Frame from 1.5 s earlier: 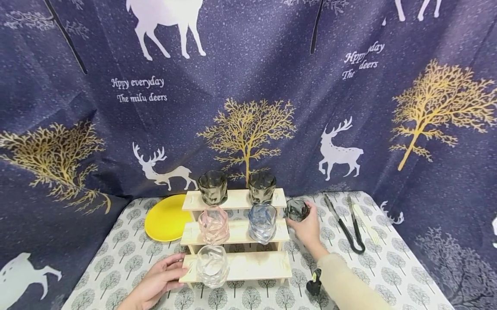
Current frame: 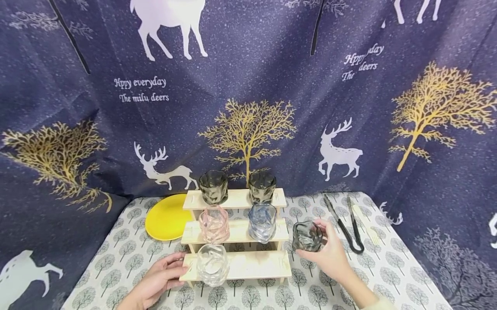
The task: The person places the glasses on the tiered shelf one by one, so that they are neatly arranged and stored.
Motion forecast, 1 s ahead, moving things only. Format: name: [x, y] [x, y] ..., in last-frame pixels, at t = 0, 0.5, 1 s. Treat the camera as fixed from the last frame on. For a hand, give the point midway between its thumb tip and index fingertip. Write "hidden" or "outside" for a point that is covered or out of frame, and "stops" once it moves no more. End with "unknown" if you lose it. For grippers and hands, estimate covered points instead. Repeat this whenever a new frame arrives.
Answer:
smoky gray glass: [308, 237] [298, 249] [277, 259]
right hand: [304, 237] [293, 250] [273, 261]

